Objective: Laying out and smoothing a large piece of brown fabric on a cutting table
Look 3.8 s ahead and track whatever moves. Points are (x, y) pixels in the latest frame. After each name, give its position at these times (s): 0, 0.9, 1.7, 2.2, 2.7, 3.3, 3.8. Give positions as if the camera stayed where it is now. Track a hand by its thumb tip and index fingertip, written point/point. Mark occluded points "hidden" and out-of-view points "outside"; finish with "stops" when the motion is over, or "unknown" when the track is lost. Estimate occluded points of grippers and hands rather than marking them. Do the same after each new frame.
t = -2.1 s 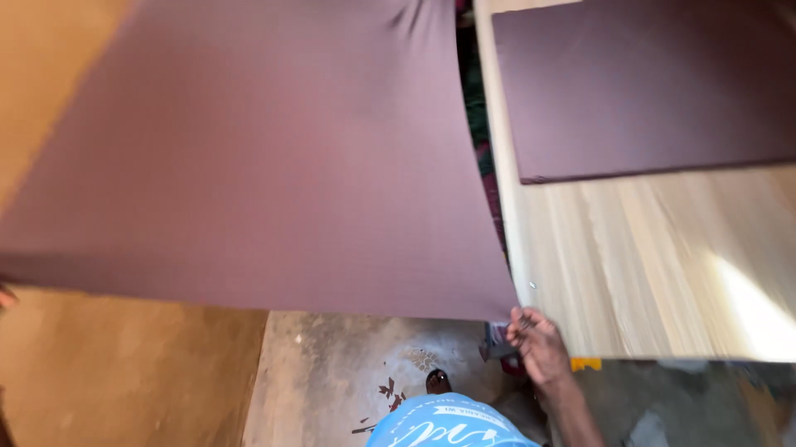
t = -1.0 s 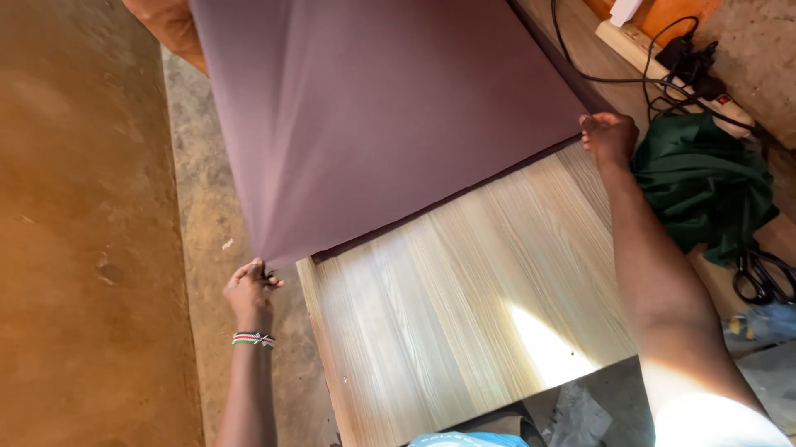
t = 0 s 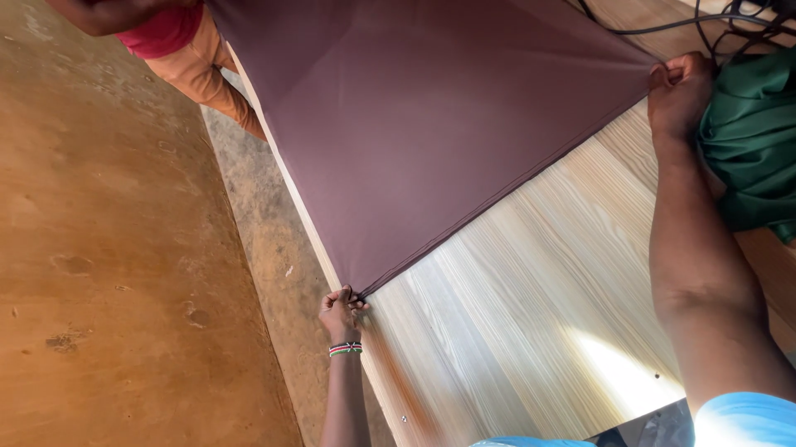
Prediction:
large brown fabric sheet: (417, 99) (430, 93) (424, 87) (407, 111) (371, 137) (335, 182) (387, 174)
left hand: (346, 287)/(343, 295) (349, 285)/(349, 294) (349, 290)/(352, 298) (353, 288)/(355, 295) (358, 285)/(359, 291) (348, 298)/(355, 305) (356, 290)/(358, 286)
right hand: (660, 67)/(669, 67) (667, 73)/(672, 70) (669, 68)/(668, 69) (626, 173)/(637, 156) (594, 302)/(598, 286) (574, 369)/(565, 348) (593, 352)/(589, 338)

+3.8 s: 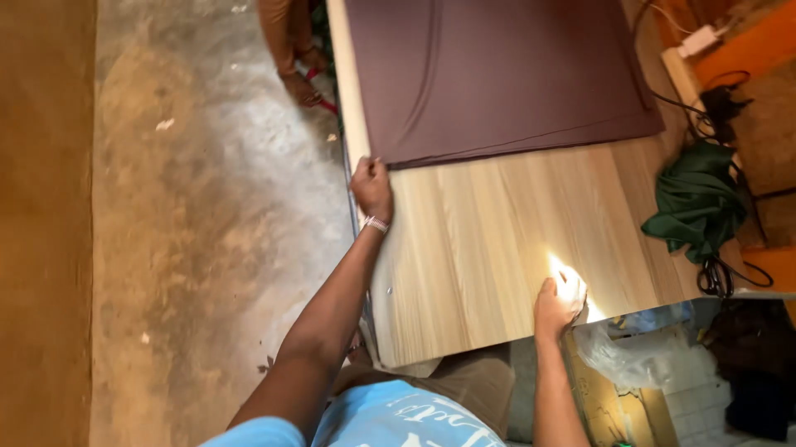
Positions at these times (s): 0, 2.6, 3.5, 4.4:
large brown fabric sheet: (498, 62) (490, 73) (505, 54) (510, 25)
left hand: (378, 156)/(378, 154) (377, 27)/(366, 3) (369, 31)/(361, 17) (401, 123)/(377, 105)
right hand: (557, 278)/(561, 267) (659, 95)/(659, 83) (600, 210)/(610, 206) (614, 241)/(623, 236)

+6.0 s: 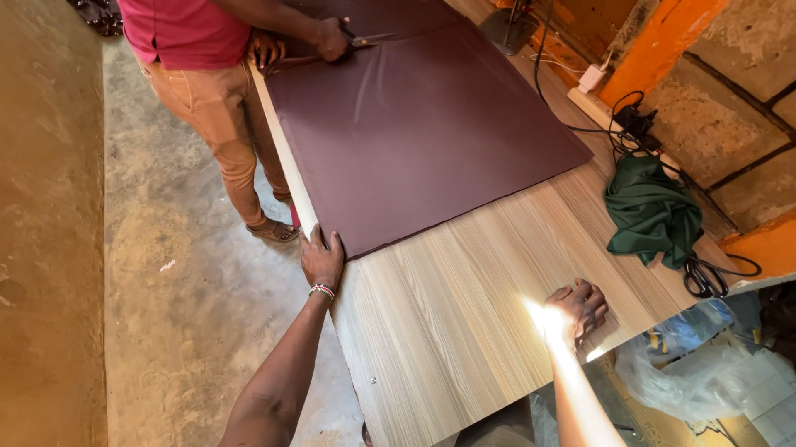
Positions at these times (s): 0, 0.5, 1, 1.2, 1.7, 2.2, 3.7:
left hand: (335, 233)/(318, 225) (335, 234)/(318, 225) (335, 231)/(320, 225) (334, 233)/(316, 223) (368, 261)/(347, 239) (360, 255)/(348, 239) (360, 260)/(349, 243)
right hand: (568, 291)/(577, 284) (567, 290)/(577, 282) (571, 289)/(579, 283) (570, 292)/(579, 286) (566, 289)/(580, 279) (545, 291)/(558, 273) (558, 291)/(562, 275)

